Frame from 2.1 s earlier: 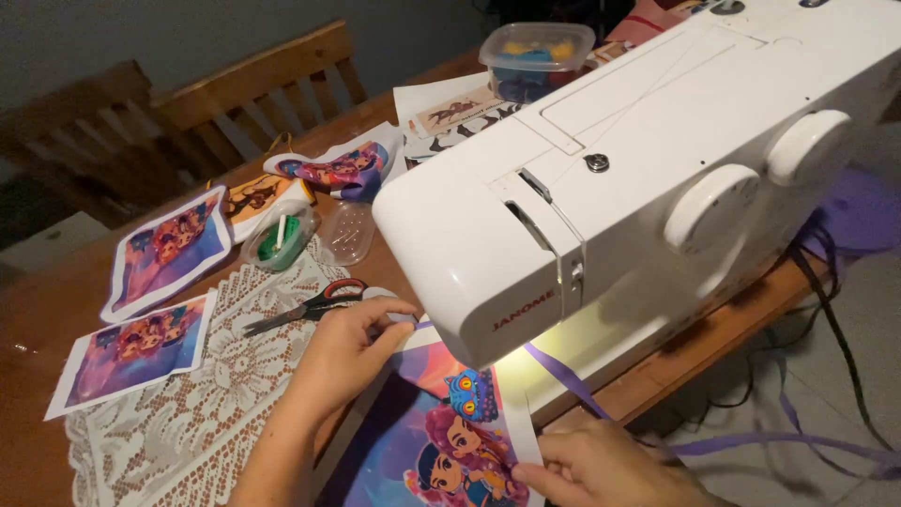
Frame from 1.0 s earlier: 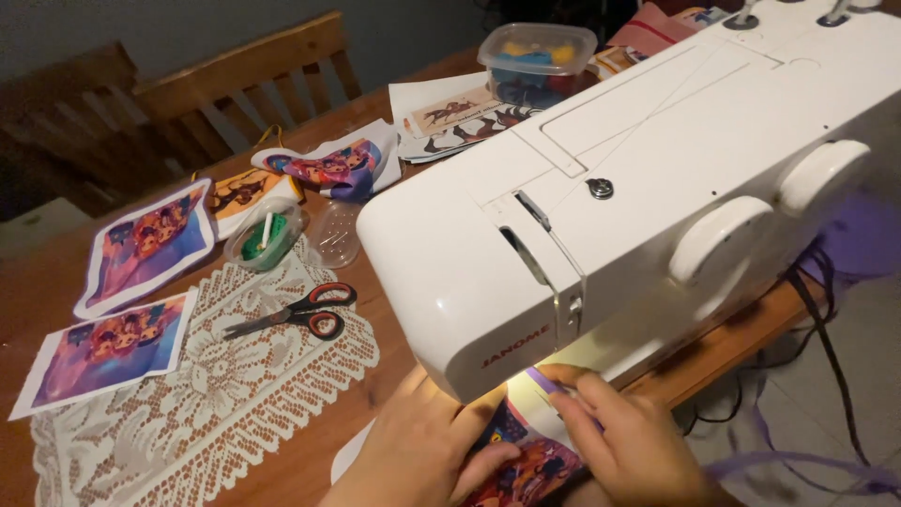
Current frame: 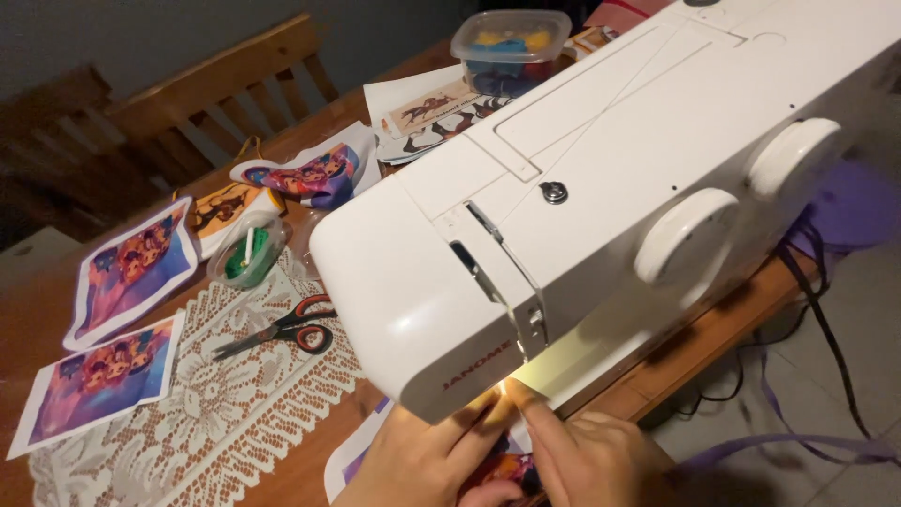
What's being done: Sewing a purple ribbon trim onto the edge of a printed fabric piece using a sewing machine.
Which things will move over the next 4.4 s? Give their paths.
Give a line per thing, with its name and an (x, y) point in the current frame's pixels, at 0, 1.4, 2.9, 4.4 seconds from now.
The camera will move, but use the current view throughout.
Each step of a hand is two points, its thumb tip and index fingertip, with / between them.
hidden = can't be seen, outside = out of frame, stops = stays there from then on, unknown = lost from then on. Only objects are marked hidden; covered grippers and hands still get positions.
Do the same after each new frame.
printed fabric piece with cartoon characters: (504, 465) (481, 435) (375, 461) (363, 451)
purple ribbon trim: (732, 448) (745, 444) (547, 421) (740, 452)
right hand: (544, 425)/(523, 383) (545, 416)/(512, 377) (556, 428)/(535, 388) (518, 440)/(522, 410)

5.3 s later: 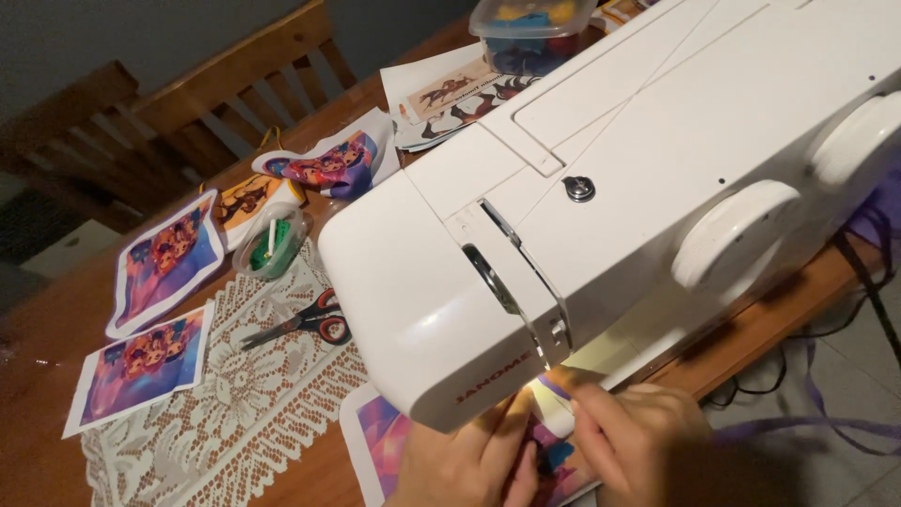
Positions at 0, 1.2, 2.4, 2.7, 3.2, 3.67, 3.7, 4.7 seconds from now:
printed fabric piece with cartoon characters: (387, 444) (384, 441) (373, 419) (377, 416) (377, 416) (374, 415) (373, 415) (367, 404)
purple ribbon trim: (555, 387) (781, 437) (755, 424) (560, 400) (755, 428) (757, 425) (756, 425) (549, 385)
left hand: (529, 439)/(530, 395) (542, 455)/(537, 392) (532, 443)/(518, 385) (528, 438)/(522, 389) (536, 442)/(534, 383) (524, 435)/(530, 374) (526, 436)/(531, 373) (531, 441)/(521, 383)
right hand: (588, 403)/(554, 378) (573, 422)/(543, 384) (560, 414)/(578, 421) (576, 415)/(557, 383) (580, 427)/(549, 383) (575, 430)/(543, 386) (574, 428)/(545, 392) (567, 410)/(571, 403)

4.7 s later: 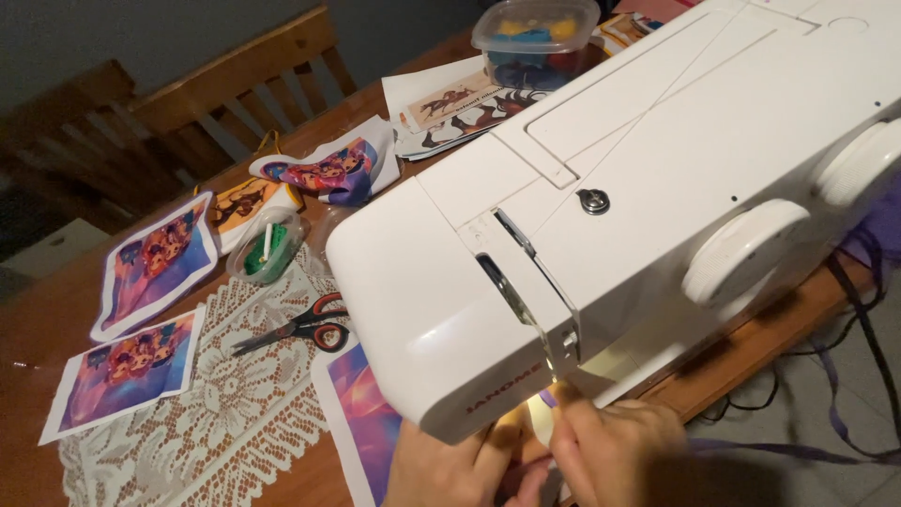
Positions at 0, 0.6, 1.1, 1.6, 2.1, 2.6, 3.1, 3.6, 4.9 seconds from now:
printed fabric piece with cartoon characters: (366, 415) (368, 416) (365, 416) (364, 412) (360, 408) (368, 406) (372, 405) (371, 406) (367, 393)
purple ribbon trim: (549, 399) (754, 456) (763, 456) (766, 461) (758, 454) (558, 400) (766, 464) (539, 396) (558, 407)
left hand: (535, 456)/(525, 397) (549, 462)/(530, 395) (561, 481)/(536, 398) (559, 482)/(529, 383) (545, 455)/(519, 371) (558, 474)/(522, 394) (566, 486)/(538, 393) (559, 492)/(538, 387) (561, 491)/(527, 398)
right hand: (567, 425)/(571, 417) (577, 433)/(554, 394) (575, 428)/(545, 400) (572, 435)/(541, 391) (550, 433)/(560, 435) (583, 418)/(558, 382) (594, 437)/(553, 399) (598, 431)/(552, 403) (572, 420)/(555, 391)

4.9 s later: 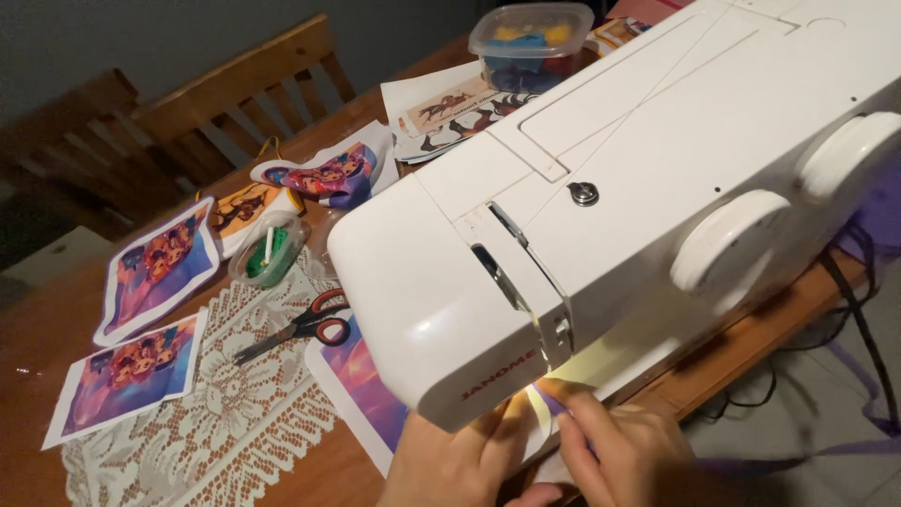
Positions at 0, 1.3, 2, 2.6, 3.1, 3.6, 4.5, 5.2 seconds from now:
printed fabric piece with cartoon characters: (366, 392) (363, 391) (364, 383) (365, 370) (362, 371) (360, 368) (362, 373) (371, 364)
purple ribbon trim: (555, 404) (529, 389) (766, 449) (541, 409) (547, 406) (757, 487) (779, 477) (757, 485)
left hand: (557, 484)/(523, 394) (553, 468)/(537, 384) (547, 473)/(513, 382) (535, 486)/(508, 423) (528, 484)/(514, 405) (513, 484)/(517, 404) (535, 480)/(506, 422) (513, 441)/(502, 414)
right hand: (568, 416)/(551, 388) (576, 429)/(541, 395) (554, 428)/(550, 413) (559, 429)/(547, 390) (564, 428)/(549, 389) (560, 434)/(532, 393) (552, 435)/(547, 400) (543, 426)/(535, 403)

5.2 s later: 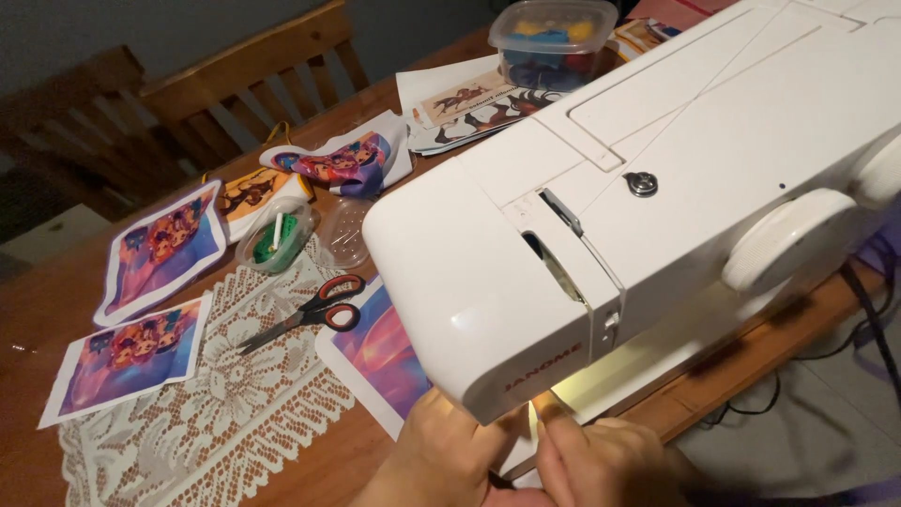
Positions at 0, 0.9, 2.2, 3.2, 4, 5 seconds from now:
printed fabric piece with cartoon characters: (383, 359) (383, 376) (385, 376) (384, 388) (388, 393) (392, 396)
purple ribbon trim: (774, 497) (800, 506) (542, 407) (778, 491) (542, 396) (791, 500)
left hand: (528, 443)/(517, 415) (546, 458)/(527, 386) (560, 462)/(527, 400) (509, 438)/(525, 392) outside/(512, 417) (518, 455)/(539, 393)
right hand: (554, 429)/(547, 405) (548, 430)/(573, 447) (549, 433)/(546, 402) (547, 434)/(545, 394) (555, 430)/(564, 417) (550, 440)/(545, 390)

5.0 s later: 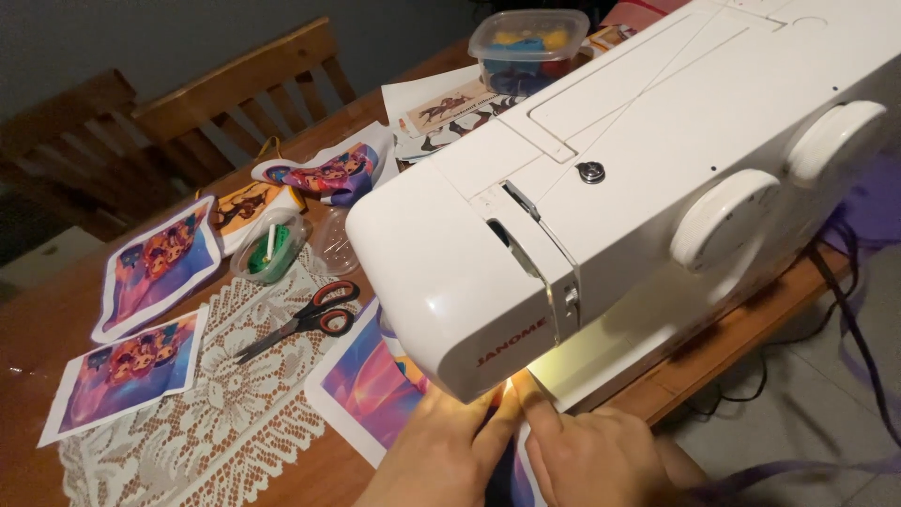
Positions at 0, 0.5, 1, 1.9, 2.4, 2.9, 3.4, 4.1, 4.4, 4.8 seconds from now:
printed fabric piece with cartoon characters: (386, 392) (394, 421) (392, 419) (394, 425) (391, 423) (384, 418) (388, 414) (388, 416) (387, 416) (381, 412)
purple ribbon trim: (767, 470) (764, 464) (764, 465) (783, 463) (779, 460) (764, 450) (761, 443) (762, 440) (762, 440) (752, 436)
left hand: (507, 440)/(524, 380) (571, 490)/(526, 380) (557, 492)/(526, 386) (519, 412)/(540, 380) (522, 413)/(526, 369) (561, 477)/(527, 356) (551, 467)/(527, 376) (535, 429)/(537, 375) (564, 473)/(535, 362) (557, 465)/(523, 360)
right hand: (540, 428)/(534, 380) (551, 414)/(556, 406) (573, 413)/(553, 373) (580, 420)/(546, 378) (550, 424)/(536, 372) (546, 414)/(565, 420) (576, 414)/(552, 374) (575, 416)/(547, 376) (568, 412)/(541, 373) (556, 417)/(536, 368)

